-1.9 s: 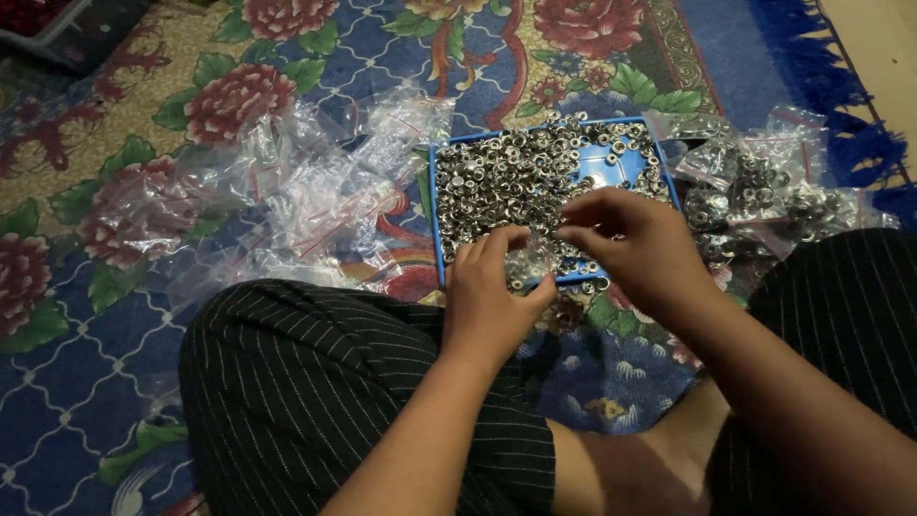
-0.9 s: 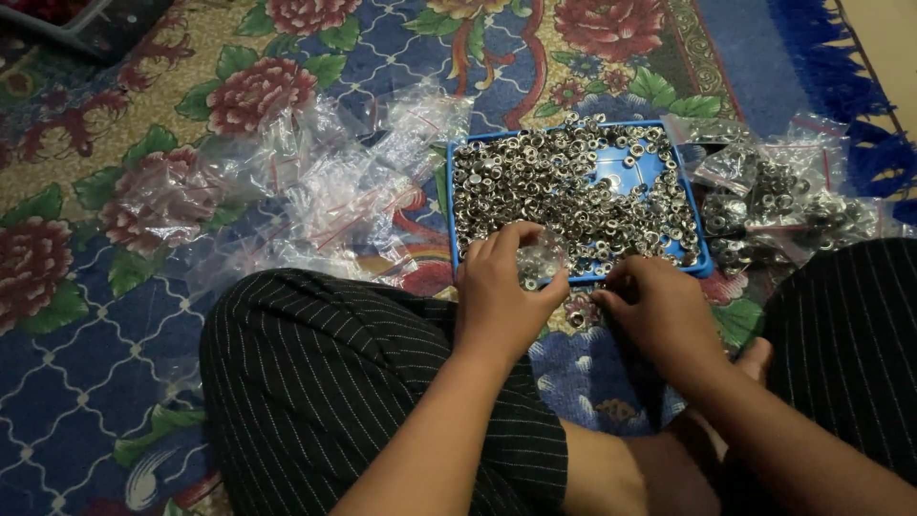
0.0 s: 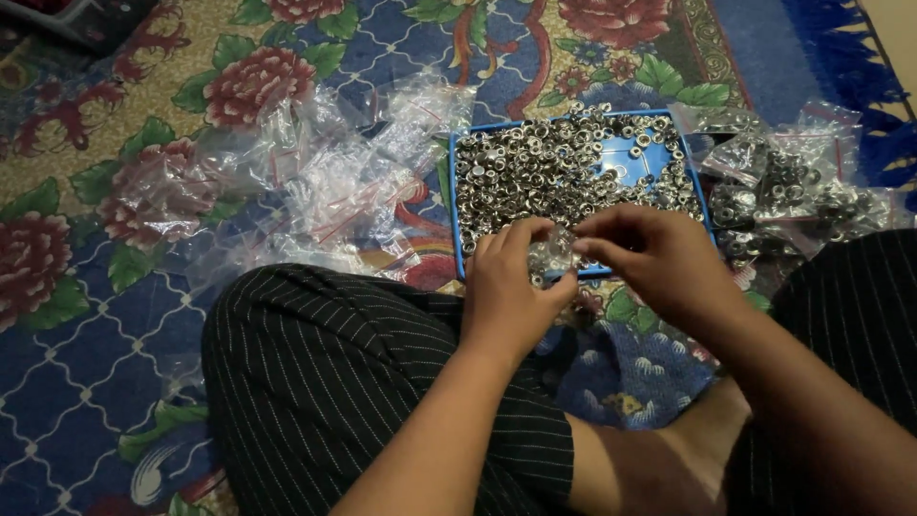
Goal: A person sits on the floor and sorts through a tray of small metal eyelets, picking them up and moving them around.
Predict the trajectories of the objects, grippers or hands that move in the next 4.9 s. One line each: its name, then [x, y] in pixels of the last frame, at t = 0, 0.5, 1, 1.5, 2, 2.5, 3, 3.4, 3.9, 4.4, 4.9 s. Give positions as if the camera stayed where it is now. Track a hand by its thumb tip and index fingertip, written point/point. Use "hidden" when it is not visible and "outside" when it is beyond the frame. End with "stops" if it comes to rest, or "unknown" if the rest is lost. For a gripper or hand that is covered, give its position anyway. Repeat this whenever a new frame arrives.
small clear zip bag: [553, 257] [549, 255] [544, 250] [536, 249] [541, 250] [543, 249] [546, 252] [552, 251] [550, 248] [542, 247] [550, 250]
left hand: [568, 282]/[549, 233] [569, 274]/[544, 231] [562, 270]/[538, 227] [550, 261]/[533, 223] [556, 268]/[535, 226] [558, 270]/[540, 222] [562, 272]/[541, 225] [565, 273]/[547, 227] [566, 270]/[545, 226] [564, 264]/[535, 221] [565, 278]/[548, 227]
right hand: [580, 255]/[574, 239] [600, 236]/[600, 228] [585, 304]/[582, 292] [589, 275]/[590, 265] [595, 276]/[592, 262] [611, 246]/[610, 229] [587, 270]/[584, 258] [582, 230]/[582, 218] [600, 238]/[604, 227] [573, 266]/[575, 254] [573, 244]/[574, 227]

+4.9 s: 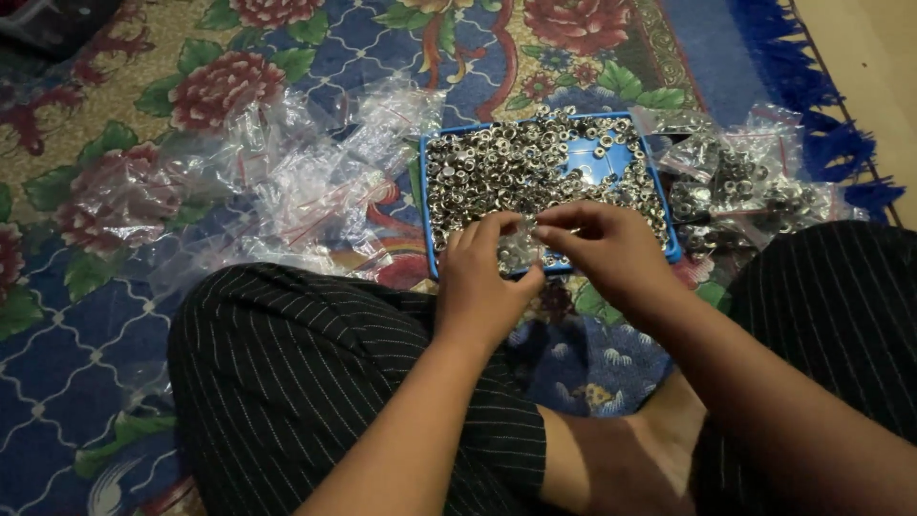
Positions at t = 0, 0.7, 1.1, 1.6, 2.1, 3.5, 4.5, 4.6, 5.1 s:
right hand: [540, 239]/[541, 223] [541, 263]/[544, 251] [550, 244]/[556, 237] [563, 227]/[568, 231] [554, 250]/[552, 241] [577, 229]/[578, 211] [545, 224]/[539, 201] [564, 227]/[561, 208] [557, 246]/[554, 235]

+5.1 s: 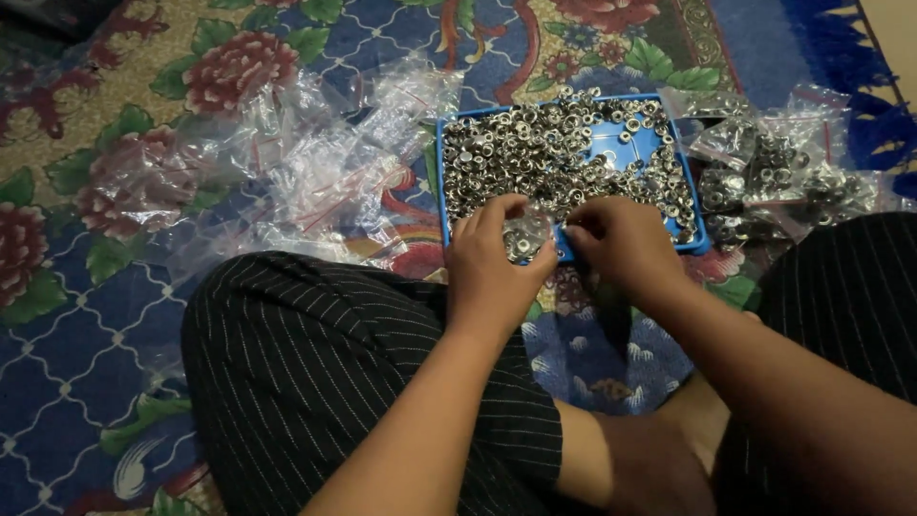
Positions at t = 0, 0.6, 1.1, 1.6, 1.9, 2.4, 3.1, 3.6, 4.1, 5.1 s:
small clear zip bag: [527, 236] [529, 236] [526, 231] [523, 230] [533, 234] [468, 215] [425, 206] [471, 201] [557, 232] [567, 275]
pile of metal eyelets: [555, 161] [555, 161] [555, 161] [555, 161] [555, 161] [555, 161] [548, 172] [563, 172] [588, 184] [588, 184]
left hand: [547, 248]/[522, 206] [548, 254]/[529, 210] [549, 240]/[520, 206] [548, 242]/[518, 207] [548, 252]/[525, 211] [487, 212]/[453, 187] [447, 195]/[407, 186] [494, 205]/[448, 179] [574, 224]/[556, 217] [565, 264]/[562, 265]
right hand: [576, 235]/[572, 224] [551, 234]/[553, 221] [577, 253]/[577, 233] [585, 239]/[587, 234] [577, 190]/[577, 188] [517, 227]/[525, 194] [479, 215]/[493, 179] [561, 201]/[581, 148] [581, 227]/[562, 221] [575, 268]/[568, 266]

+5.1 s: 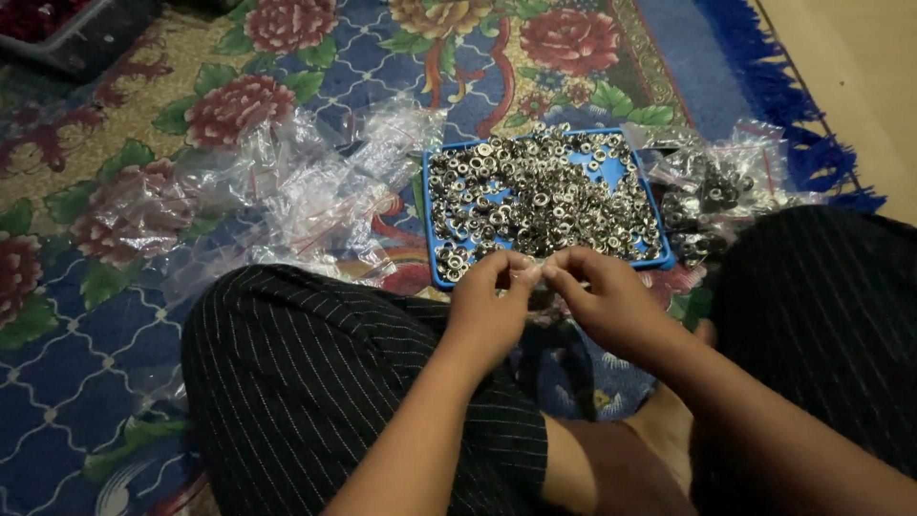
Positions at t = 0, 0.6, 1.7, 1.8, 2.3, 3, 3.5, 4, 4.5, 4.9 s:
small clear zip bag: hidden hidden hidden hidden [529, 262] [528, 256] [533, 265] [530, 280] [532, 275] [513, 244]
left hand: [535, 272]/[533, 274] [520, 269]/[527, 279] [410, 262]/[385, 243] [410, 236]/[412, 223] [526, 264]/[514, 263] [543, 266]/[531, 274] [521, 269]/[520, 264] [540, 308]/[540, 210] [540, 306]/[535, 251] [530, 277]/[512, 216]
right hand: [543, 275]/[539, 275] [537, 282]/[538, 284] [689, 172]/[682, 171] [669, 183]/[663, 172] [516, 304]/[532, 279] [522, 295]/[534, 282] [542, 288]/[540, 285] [540, 287]/[540, 287] [551, 286]/[547, 287] [550, 245]/[548, 226]

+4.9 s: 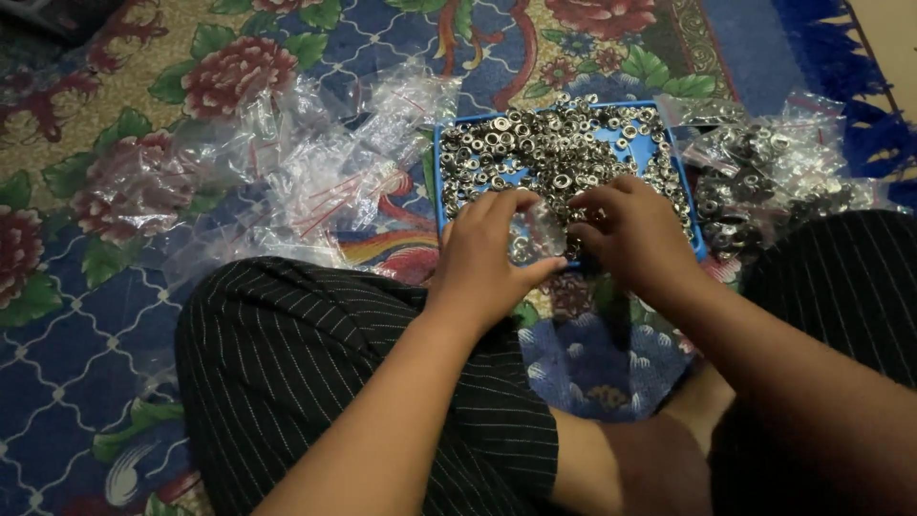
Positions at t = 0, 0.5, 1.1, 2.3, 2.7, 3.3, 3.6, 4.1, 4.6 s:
small clear zip bag: [536, 234] [536, 241] [527, 237] [532, 236] [531, 245] [516, 230] [520, 230] [526, 234] [533, 236]
left hand: [553, 270]/[535, 203] [547, 273]/[531, 211] [550, 262]/[525, 208] [552, 263]/[526, 211] [547, 269]/[529, 216] [543, 253]/[507, 205] [544, 256]/[509, 206] [550, 260]/[518, 209] [550, 263]/[526, 211]
right hand: [576, 233]/[575, 212] [555, 242]/[549, 223] [595, 238]/[591, 212] [595, 235]/[597, 225] [557, 239]/[550, 229] [567, 239]/[566, 227] [572, 218]/[573, 210] [573, 255]/[571, 231] [567, 218]/[567, 207]

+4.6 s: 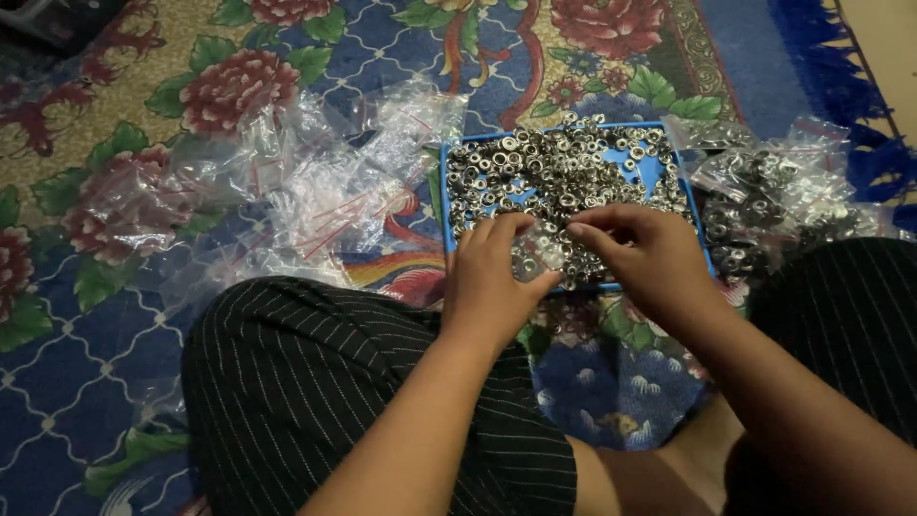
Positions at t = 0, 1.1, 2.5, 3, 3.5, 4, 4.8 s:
left hand: [554, 280]/[530, 228] [554, 273]/[523, 215] [559, 275]/[535, 218] [554, 265]/[522, 210] stops
right hand: [572, 236]/[571, 224] [574, 275]/[571, 261] [568, 230]/[562, 224] [577, 254]/[580, 240] [577, 262]/[583, 253] [570, 237]/[573, 229] [580, 264]/[576, 249]

